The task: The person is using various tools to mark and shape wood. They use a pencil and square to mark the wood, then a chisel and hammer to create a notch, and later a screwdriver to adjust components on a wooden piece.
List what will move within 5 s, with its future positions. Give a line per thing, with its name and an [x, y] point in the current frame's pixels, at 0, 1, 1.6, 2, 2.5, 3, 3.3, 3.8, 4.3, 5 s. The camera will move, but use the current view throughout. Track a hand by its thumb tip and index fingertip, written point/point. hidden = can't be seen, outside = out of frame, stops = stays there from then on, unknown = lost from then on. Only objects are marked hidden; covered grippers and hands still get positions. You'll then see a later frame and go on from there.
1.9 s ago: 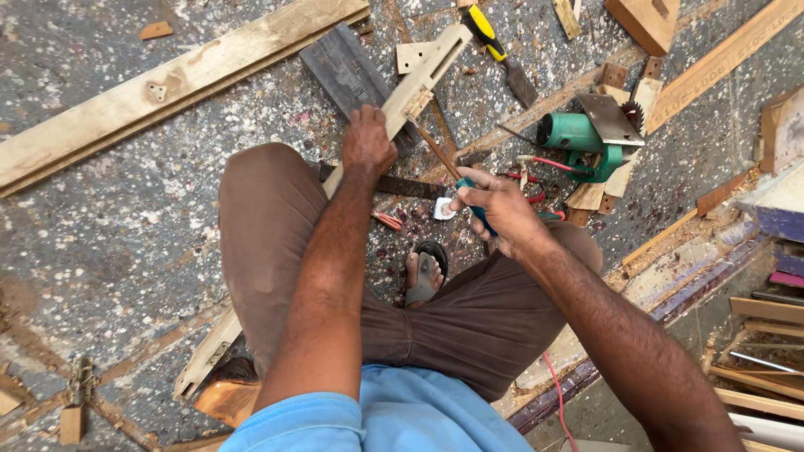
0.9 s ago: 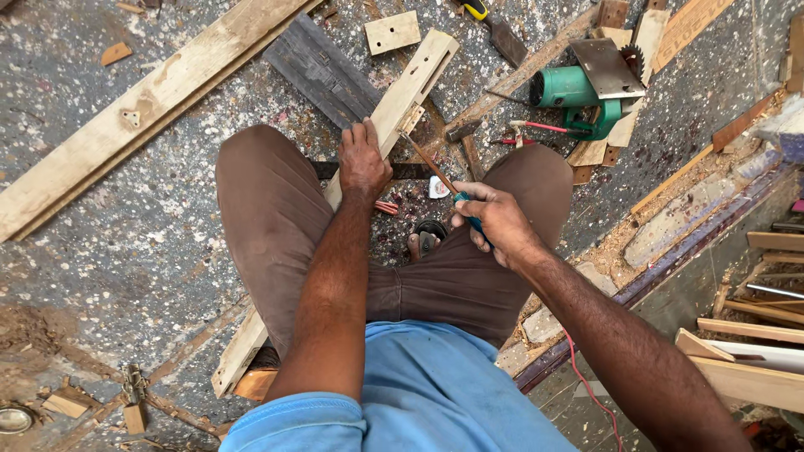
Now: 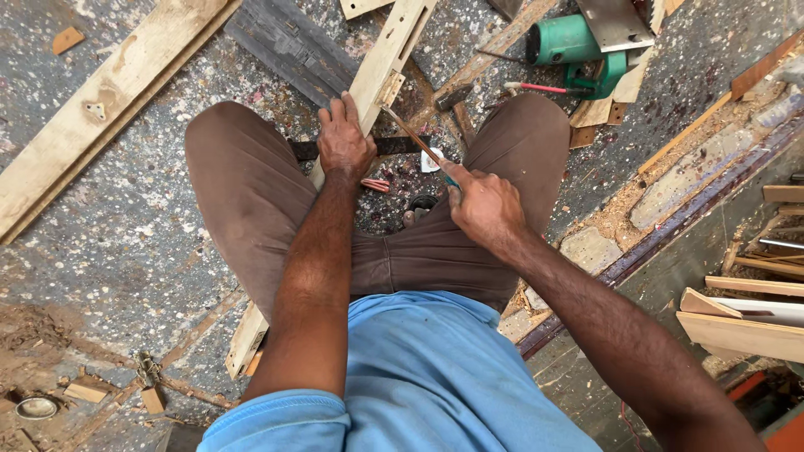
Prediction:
long screwdriver with teal handle: [440, 164] [448, 149] [443, 154] [452, 147] [447, 153] [443, 157] [453, 145] [446, 153] [443, 160] [442, 141]
right hand: [456, 193]/[446, 163] [471, 182]/[458, 146] [449, 171]/[444, 146] [471, 168]/[460, 135] [452, 164]/[451, 149] [452, 177]/[444, 151] [483, 186]/[465, 147] [456, 166]/[449, 144] [455, 181]/[450, 150] [463, 166]/[437, 119]

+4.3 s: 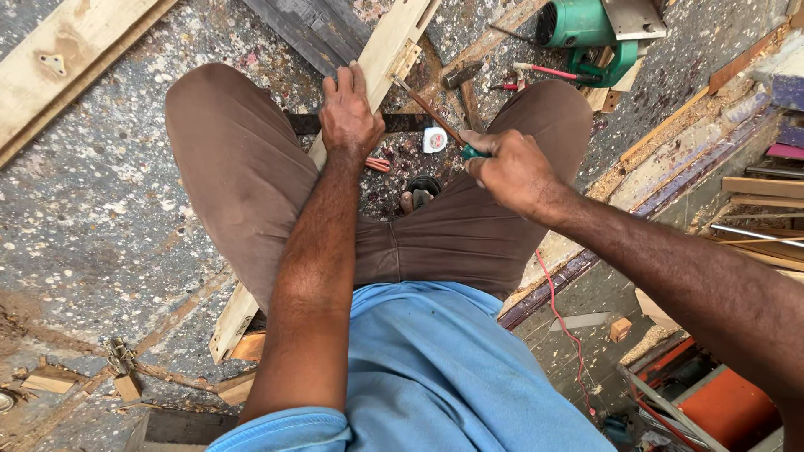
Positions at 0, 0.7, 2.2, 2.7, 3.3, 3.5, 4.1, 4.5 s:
long screwdriver with teal handle: [460, 143] [466, 123] hidden [441, 15] outside outside outside outside
pale wooden rail with slot and hinge: [319, 152] [308, 147] [324, 63] [339, 32] outside [338, 52] [322, 38] [327, 60]
left hand: [368, 116]/[348, 65] [358, 104]/[345, 55] [340, 75]/[322, 44] [372, 22]/[368, 22] [405, 25]/[397, 16] [374, 67]/outside [345, 80]/[322, 38] [338, 84]/[324, 62]
right hand: [473, 166]/[466, 132] [487, 151]/[460, 99] unknown

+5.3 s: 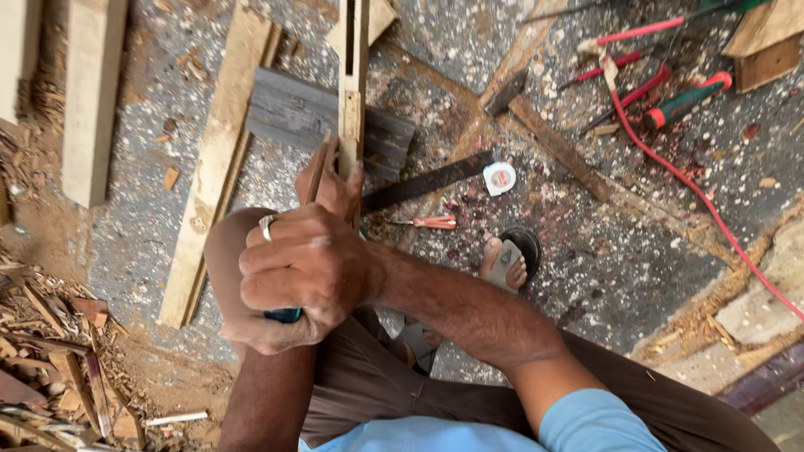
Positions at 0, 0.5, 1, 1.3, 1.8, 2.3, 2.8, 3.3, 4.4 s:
long screwdriver with teal handle: [309, 207] [291, 308] [320, 211] [287, 307] [265, 275] [323, 195] [316, 213] [326, 196] [324, 193]
pale wooden rail with slot and hinge: [350, 157] [350, 158] [347, 177] stops
left hand: [353, 159]/[336, 140] [347, 150]/[338, 136] [340, 156]/[338, 144] [339, 156]/[339, 146] [327, 153]/[334, 163] [349, 153]/[348, 182] [340, 146]/[343, 178] [341, 158]/[346, 176] [330, 166]/[339, 178]
right hand: [246, 317]/[277, 303] [255, 307]/[294, 299] [263, 312]/[289, 302] [269, 298]/[288, 292] [241, 258]/[268, 258] [264, 264]/[265, 272] [278, 287]/[290, 290] [270, 244]/[272, 256] [263, 243]/[258, 261]

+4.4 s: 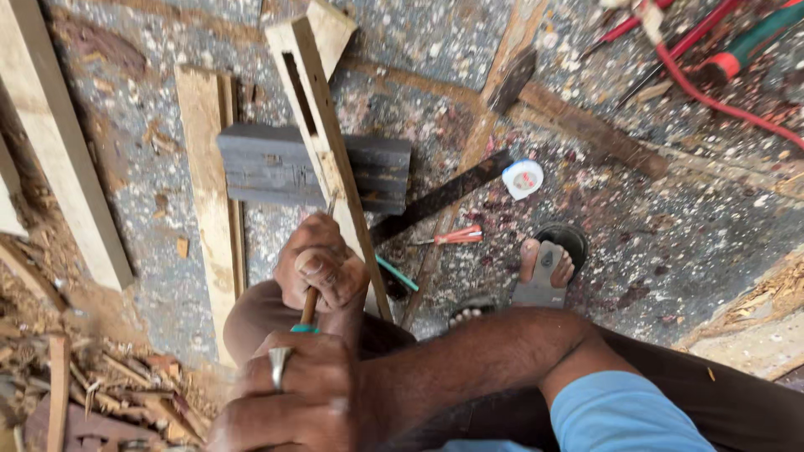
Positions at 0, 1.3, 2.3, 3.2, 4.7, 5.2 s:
long screwdriver with teal handle: [306, 316] [294, 295] [280, 290] [292, 303] [280, 306] [304, 241]
left hand: [308, 274]/[330, 262] [302, 259]/[327, 248] [296, 229]/[321, 224] [294, 221]/[317, 215] [295, 191]/[299, 173] [293, 231]/[282, 212]
right hand: outside/[233, 447] outside/[221, 450] outside outside outside outside/[165, 450]

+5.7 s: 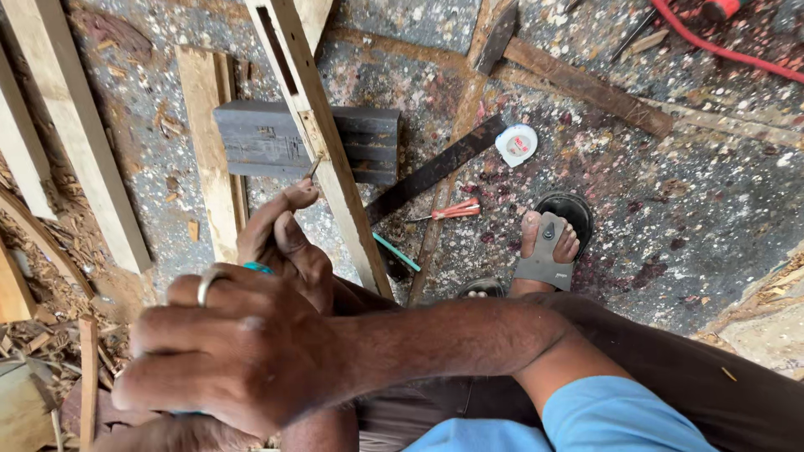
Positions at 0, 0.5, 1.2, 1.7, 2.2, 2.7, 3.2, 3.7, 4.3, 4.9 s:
long screwdriver with teal handle: [260, 261] [269, 255] [258, 244] [264, 241] [271, 237] [252, 252] [246, 257] [238, 269] [232, 268] [241, 265]
left hand: [288, 219]/[284, 196] [294, 217]/[287, 197] [294, 211]/[278, 196] [298, 198]/[277, 192] [302, 190]/[288, 180] [292, 197]/[290, 183] [291, 191]/[287, 180] [294, 186]/[290, 176] [295, 177]/[294, 171] [300, 194]/[285, 175]
right hand: [118, 418]/[151, 390] outside/[162, 400] [91, 434]/[117, 380] [94, 441]/[148, 403] [112, 439]/[146, 395] outside/[150, 405] outside/[111, 410] outside/[107, 421] outside/[87, 418] outside/[51, 423]

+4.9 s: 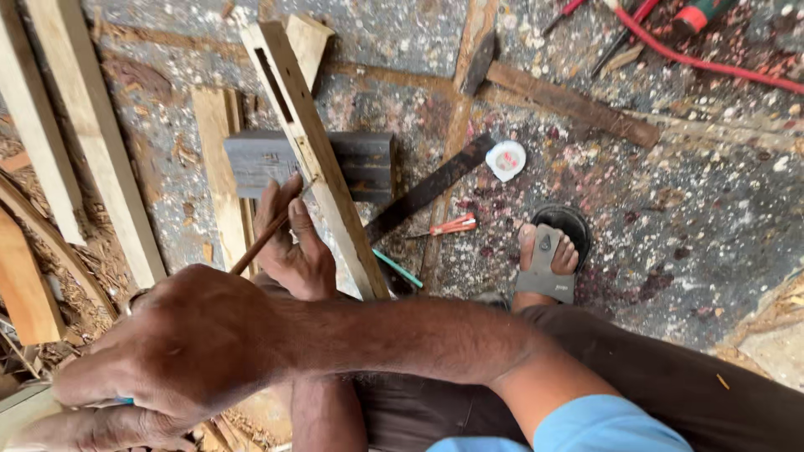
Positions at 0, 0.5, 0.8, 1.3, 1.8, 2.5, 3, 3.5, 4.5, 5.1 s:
long screwdriver with teal handle: [240, 265] [251, 255] [241, 256] [245, 247] [255, 228] [254, 209] [248, 213] [219, 260] [138, 141] [159, 188]
pale wooden rail with slot and hinge: [339, 213] [339, 213] [339, 213] [339, 213] [339, 213] [339, 213] [339, 213] [339, 213] [295, 193] [300, 179]
left hand: [296, 199]/[281, 183] [299, 209]/[284, 197] [299, 196]/[284, 194] [302, 189]/[291, 186] [298, 194]/[282, 179] [302, 184]/[284, 169] [311, 157]/[303, 146] [309, 149]/[299, 141] [284, 129]/[274, 123] [300, 123]/[283, 111]
right hand: [81, 449]/[78, 403] [120, 426]/[99, 387] [99, 449]/[82, 396] [122, 418]/[93, 365] [104, 361]/[86, 337] [121, 333]/[78, 291] [119, 338]/[84, 300] [55, 390]/[42, 370] outside outside/[56, 223]

